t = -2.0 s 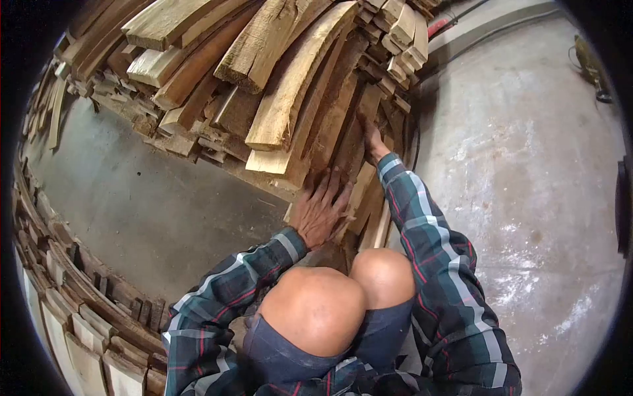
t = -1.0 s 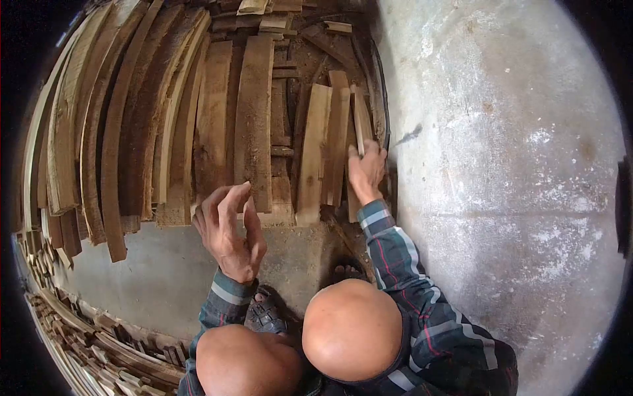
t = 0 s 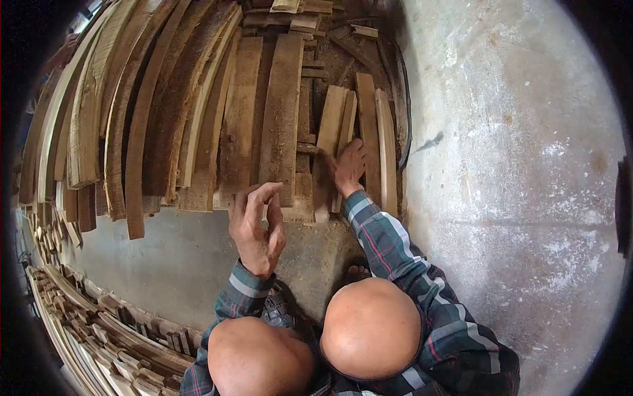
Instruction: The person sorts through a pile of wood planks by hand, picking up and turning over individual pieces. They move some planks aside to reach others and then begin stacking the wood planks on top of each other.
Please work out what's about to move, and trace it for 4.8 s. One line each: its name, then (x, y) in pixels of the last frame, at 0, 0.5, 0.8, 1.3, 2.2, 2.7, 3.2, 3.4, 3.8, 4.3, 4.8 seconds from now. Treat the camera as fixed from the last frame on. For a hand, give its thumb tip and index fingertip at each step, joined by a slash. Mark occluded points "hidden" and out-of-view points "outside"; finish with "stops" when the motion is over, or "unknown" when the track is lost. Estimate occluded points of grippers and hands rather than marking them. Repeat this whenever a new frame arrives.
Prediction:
short pale plank with a knot: (328, 148) (336, 155) (347, 161) (343, 158) (288, 135) (239, 126) (257, 137) (258, 141) hidden hidden hidden
short smooth tan plank: (347, 134) (355, 129) (358, 137) (353, 139) (322, 96) (270, 122) (279, 108) (284, 108) (276, 109) stops
curved plank with rough pale edge: (119, 104) (119, 104) (119, 104) (119, 104) (119, 104) (119, 104) (119, 104) (119, 104) (119, 104) (119, 104) (137, 73)
left hand: (270, 199)/(275, 186) (271, 204)/(277, 190) (271, 204)/(278, 191) (270, 205)/(279, 191) (307, 231)/(299, 205) (243, 202)/(224, 180) (253, 183)/(250, 165) (262, 183)/(254, 163) (265, 191)/(251, 167) (133, 172)/(92, 155) (157, 178)/(109, 141)
right hand: (324, 153)/(350, 145) (325, 162)/(359, 138) (349, 166)/(365, 144) (343, 171)/(361, 153) (295, 135)/(329, 118) (283, 98)/(302, 84) (309, 84)/(289, 80) (311, 86)/(292, 80) (301, 86)/(296, 73) (295, 95)/(308, 90) (264, 98)/(294, 89)

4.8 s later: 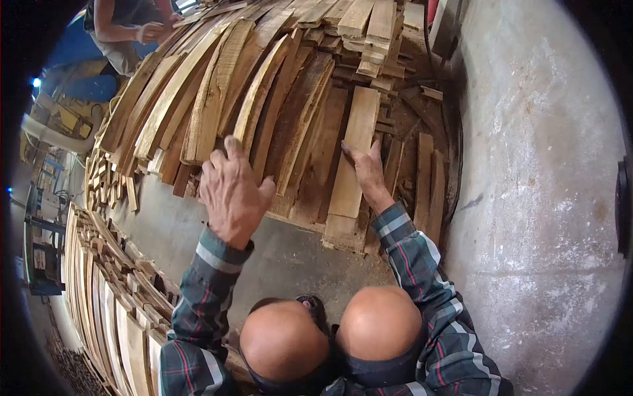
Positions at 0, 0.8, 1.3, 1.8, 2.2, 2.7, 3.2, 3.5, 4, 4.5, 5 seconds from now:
short smooth tan plank: (354, 151) (354, 153) (355, 153) (355, 155) (356, 154) (354, 153) (354, 151) (363, 116) hidden hidden hidden
curved plank with rough pale edge: (255, 97) (283, 154) (309, 138) (325, 153) (328, 135) (329, 145) (329, 145) (330, 144) (349, 151) stops
long curved brown plank: (274, 109) (305, 177) (318, 170) (307, 232) stops
rough bark-edged plank: (302, 121) (302, 121) (302, 121) (302, 121) (302, 121) (302, 121) (302, 115) (302, 133) (321, 136) (324, 136) (325, 130)
left hand: (259, 179)/(230, 139) (283, 252)/(259, 203) (305, 228)/(287, 180) (315, 221)/(311, 184) (320, 193)/(322, 163) (280, 169)/(255, 148) (292, 168)/(269, 154) (296, 192)/(273, 176) (311, 189)/(287, 171) (316, 184)/(297, 169) (303, 166)/(283, 155)
right hand: (345, 143)/(367, 140) (350, 145)/(355, 135) (353, 147)/(360, 136) (349, 143)/(371, 139) (345, 143)/(367, 138) (347, 142)/(369, 137) (348, 143)/(361, 134) (330, 156)/(362, 121) (336, 143)/(359, 123) (368, 137)/(382, 126) (342, 146)/(370, 125)

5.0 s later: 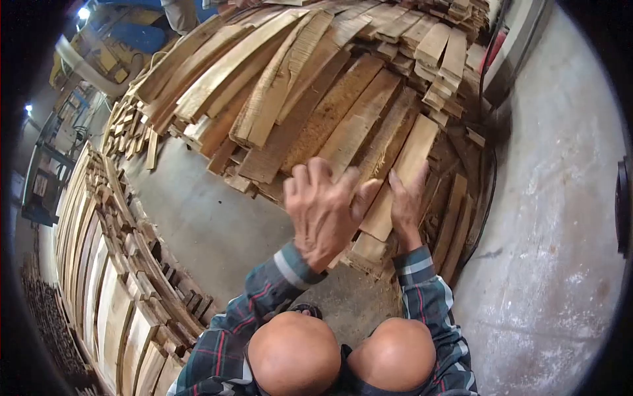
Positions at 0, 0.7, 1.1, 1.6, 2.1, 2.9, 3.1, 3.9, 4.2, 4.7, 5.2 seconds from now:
thick cracked pale plank: (277, 79) (374, 133) (422, 179) (427, 175) (429, 186) (429, 186) (429, 186) hidden hidden hidden hidden
curved whitish plank: (318, 64) (318, 64) (318, 64) (318, 64) (318, 64) (347, 114) (381, 173) (406, 170) (406, 166) (398, 172) (392, 180)
wide grey-brown plank: (289, 119) (289, 119) (289, 119) (289, 119) (289, 119) (289, 119) (289, 119) (289, 119) (289, 119) (289, 119) (307, 102)
left hand: (362, 181)/(345, 164) (327, 213)/(305, 185) (389, 231)/(370, 215) (395, 223)/(383, 192) (389, 204)/(384, 170) (323, 185)/(303, 168) (334, 249)/(316, 218) (397, 228)/(381, 190) (397, 232)/(393, 187) (375, 215)/(364, 179) (298, 148)/(275, 123)
right hand: (394, 170)/(424, 157) (421, 171)/(426, 163) (439, 177)/(417, 161) (434, 170)/(411, 159) (438, 171)/(438, 161) (429, 166)/(423, 158) (432, 171)/(421, 160) (428, 168)/(406, 156) (422, 167)/(407, 153) (427, 164)/(422, 151) (420, 163)/(423, 154)

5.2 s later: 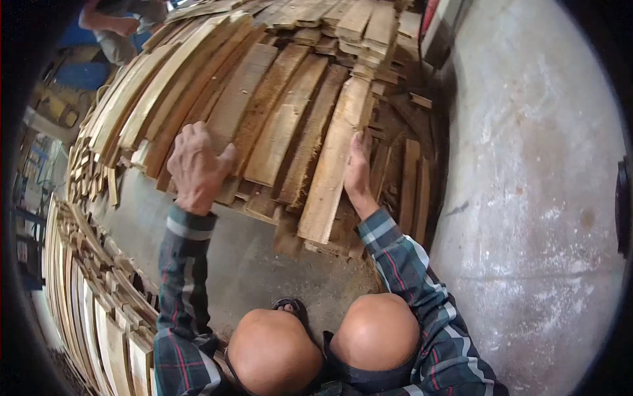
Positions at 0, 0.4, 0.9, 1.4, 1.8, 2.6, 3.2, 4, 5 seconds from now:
wide grey-brown plank: (232, 104) (333, 139) (334, 137) (332, 149) stops
curved golden plank: (183, 89) (183, 89) (183, 89) (183, 89) (183, 89) (183, 89) (190, 100) (280, 141) (286, 130)
left hand: (232, 150)/(206, 131) (322, 196)/(294, 171) (339, 181)/(323, 148) (343, 175)/(319, 147) (188, 147)/(172, 133) (175, 161)/(159, 137) (162, 158)/(154, 133) (234, 195)/(250, 180) (270, 207)/(271, 163)
right hand: (356, 135)/(361, 127) (343, 145)/(353, 124) (340, 146)/(352, 125) (397, 137)/(368, 125) (371, 135)/(375, 123) (360, 121)/(348, 114) (341, 103)/(345, 113) (360, 102)/(344, 110) (356, 104)/(341, 114)

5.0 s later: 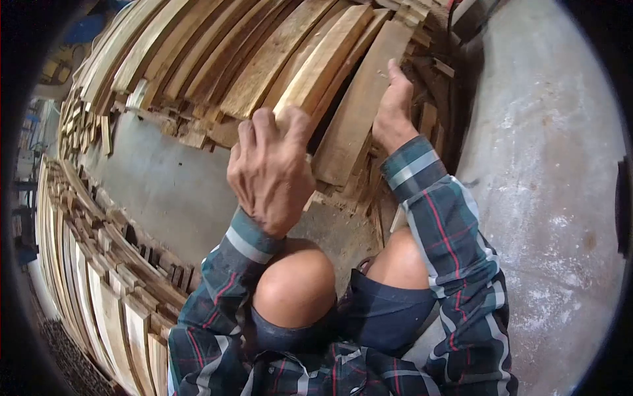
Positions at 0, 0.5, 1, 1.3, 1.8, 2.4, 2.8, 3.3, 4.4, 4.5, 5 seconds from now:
narrow tan plank: (451, 165) (451, 165) (451, 165) (451, 165) (451, 165) (440, 175) (499, 143) hidden (468, 118) (467, 121) (516, 103)
long flat tan plank: (427, 121) (427, 121) (427, 121) (427, 121) (427, 121) (422, 156) (466, 138) (470, 87) (304, 83) (303, 83) (363, 18)
curved golden plank: (318, 74) (316, 83) (342, 70) (357, 63) stops
left hand: (290, 158)/(300, 109) (286, 144)/(291, 96) (321, 118)/(327, 105) (328, 46)/(329, 33) (396, 72)/(385, 31) (406, 73)/(385, 34) (437, 104)/(423, 80) (473, 109)/(460, 115) (279, 81)/(278, 81) (280, 83)/(274, 84) (389, 74)/(369, 41)
right hand: (393, 60)/(371, 66) (395, 59)/(377, 67) (389, 61)/(375, 69) (416, 55)/(397, 57) (470, 142)/(466, 142) (407, 201)/(428, 202) (441, 174)/(451, 166) (468, 151)/(473, 121) (439, 127)/(424, 137) (437, 132)/(428, 141) (407, 131)/(443, 125)

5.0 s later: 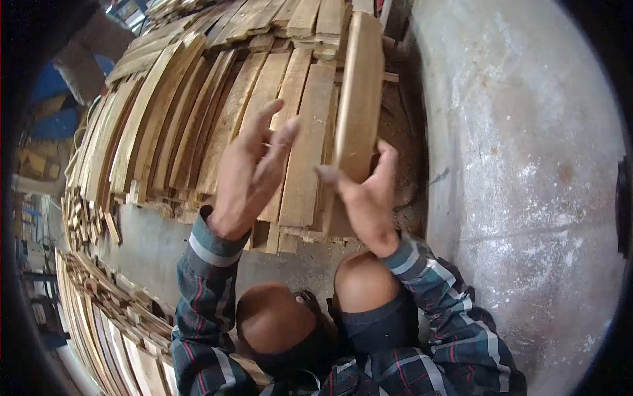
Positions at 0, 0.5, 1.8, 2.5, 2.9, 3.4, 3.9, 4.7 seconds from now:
narrow tan plank: (358, 114) (292, 127) (306, 112) stops
rough-sawn golden plank: (355, 184) (355, 184) (397, 149) (279, 94) (297, 113) (305, 111) (292, 132) (299, 131)
left hand: (292, 130)/(276, 106) (302, 129)/(281, 106) (325, 116)/(297, 88) (284, 162)/(252, 122) (300, 174)/(272, 135) (304, 176)/(277, 135) (218, 121)/(176, 97) (152, 135)/(133, 124)
right hand: (325, 166)/(365, 143) (367, 93)/(362, 109) (393, 138)/(394, 145) (377, 49)/(355, 56) (329, 83)/(319, 78) (330, 82)/(311, 78) (322, 84)/(313, 77) (323, 84)/(316, 81)

